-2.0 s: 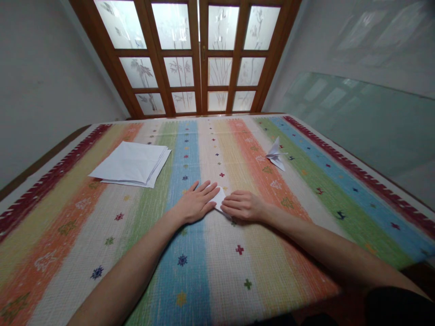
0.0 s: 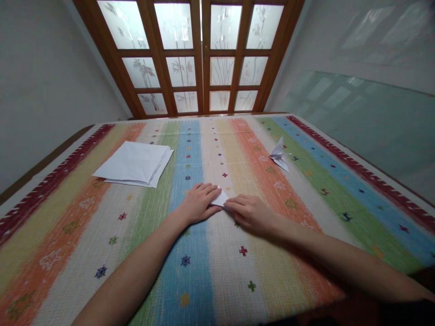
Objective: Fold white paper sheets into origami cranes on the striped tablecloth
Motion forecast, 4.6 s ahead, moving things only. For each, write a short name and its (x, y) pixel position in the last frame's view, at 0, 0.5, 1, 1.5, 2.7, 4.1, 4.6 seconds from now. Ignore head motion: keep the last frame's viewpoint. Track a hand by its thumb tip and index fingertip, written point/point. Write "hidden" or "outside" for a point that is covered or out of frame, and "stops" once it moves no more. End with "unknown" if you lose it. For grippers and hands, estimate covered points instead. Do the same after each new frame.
partly folded white paper: (220, 198) (216, 192) (213, 200) (213, 203) (213, 206) (217, 212) (215, 212)
left hand: (222, 210)/(222, 193) (213, 183)/(215, 188) (207, 178)/(206, 190) (207, 179)/(207, 190) (216, 187)/(209, 194) stops
right hand: (232, 210)/(224, 210) (223, 180)/(220, 175) (216, 173)/(215, 173) (214, 175)/(214, 174) (212, 173)/(213, 178) (212, 175)/(214, 180) (211, 175)/(210, 178)

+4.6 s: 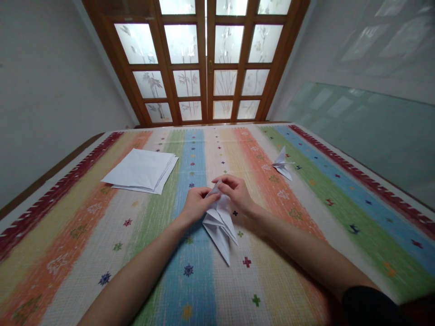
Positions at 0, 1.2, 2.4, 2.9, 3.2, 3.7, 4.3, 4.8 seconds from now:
partly folded white paper: (220, 220) (211, 215) (216, 218) (214, 217) (212, 215) (207, 213) (209, 213) (206, 207)
left hand: (222, 195)/(215, 204) (206, 179)/(207, 181) (214, 185)/(214, 184) (207, 181)/(207, 184) (206, 179)/(204, 183) (199, 174)/(197, 178) (204, 176)/(203, 180) (210, 179)/(206, 171)
right hand: (216, 183)/(214, 186) (213, 189)/(217, 192) (211, 186)/(215, 188) (207, 191)/(212, 195) (208, 192)/(212, 197) (208, 196)/(212, 198) (208, 193)/(213, 200) (212, 190)/(215, 195)

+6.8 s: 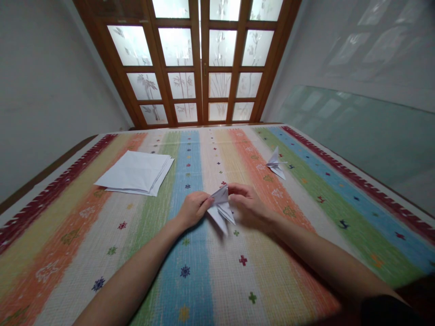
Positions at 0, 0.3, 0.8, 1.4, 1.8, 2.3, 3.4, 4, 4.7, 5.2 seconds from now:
partly folded white paper: (220, 207) (216, 207) (216, 207) (214, 213) (214, 213) (216, 213) (204, 232) (209, 229) (213, 219) (212, 217)
left hand: (213, 198)/(211, 207) (211, 196)/(203, 209) (216, 203)/(214, 206) (220, 209)/(215, 213) (220, 211)/(212, 215) (221, 209)/(217, 209) (224, 214)/(223, 218) (225, 218)/(221, 216) (221, 212)/(216, 213) (221, 211)/(216, 211)
right hand: (229, 197)/(220, 192) (220, 186)/(218, 184) (217, 189)/(221, 190) (215, 195)/(217, 194) (217, 197)/(221, 196) stops

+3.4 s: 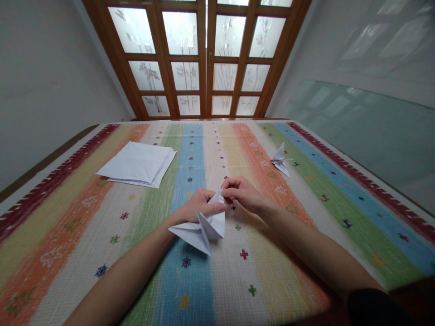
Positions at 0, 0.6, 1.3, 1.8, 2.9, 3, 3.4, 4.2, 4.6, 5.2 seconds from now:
partly folded white paper: (206, 225) (211, 223) (216, 213) (215, 211) (213, 218) (215, 218) (213, 218) (210, 213) (214, 205) (214, 202)
left hand: (227, 209)/(226, 212) (228, 212)/(224, 210) (223, 207)/(218, 207) (223, 206)/(218, 206) (225, 202)/(220, 208) (226, 204)/(220, 210) (226, 204)/(220, 208) (219, 193)/(218, 190) (215, 206)/(216, 197) (214, 214)/(213, 186)
right hand: (220, 194)/(224, 194) (217, 191)/(223, 194) (217, 191)/(220, 193) (218, 193)/(221, 193) (216, 194)/(223, 194) (217, 194)/(223, 194) (219, 198)/(219, 190) (218, 195)/(219, 195) (225, 204)/(220, 206) (221, 238)/(217, 226)

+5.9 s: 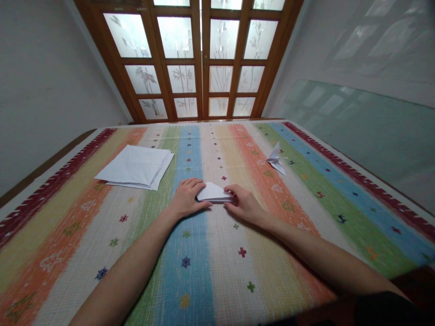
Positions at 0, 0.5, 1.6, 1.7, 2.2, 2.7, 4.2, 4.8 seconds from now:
partly folded white paper: (213, 193) (211, 186) (214, 201) (214, 204) (214, 205) (214, 202) (214, 198) (218, 193)
left hand: (212, 206)/(207, 187) (204, 192)/(203, 194) (213, 208)/(209, 199) (210, 204)/(209, 201) (206, 200)/(203, 202) (206, 196)/(202, 199) (207, 192)/(212, 190) (208, 188)/(205, 190)
right hand: (228, 203)/(224, 194) (229, 198)/(225, 191) (218, 198)/(214, 200) (218, 201)/(213, 201) (220, 202)/(223, 203) (221, 194)/(226, 199) (220, 194)/(222, 192) (223, 188)/(228, 190)

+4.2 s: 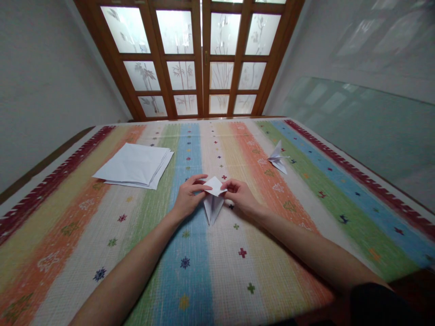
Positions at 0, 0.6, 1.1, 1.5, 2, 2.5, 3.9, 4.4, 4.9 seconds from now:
partly folded white paper: (213, 197) (218, 192) (217, 188) (214, 195) stops
left hand: (207, 191)/(212, 190) (207, 187)/(205, 189) (208, 185)/(206, 176) (205, 193)/(208, 196) (209, 193)/(207, 186) (206, 191)/(206, 192) (204, 194)/(204, 198) (204, 195)/(205, 196) (220, 210)/(217, 188)
right hand: (220, 194)/(222, 191) (223, 188)/(228, 190) (224, 186)/(223, 180) (225, 195)/(219, 198) (220, 196)/(220, 182) (222, 192)/(222, 193) (222, 196)/(219, 198) (223, 200)/(215, 199) (226, 202)/(217, 199)

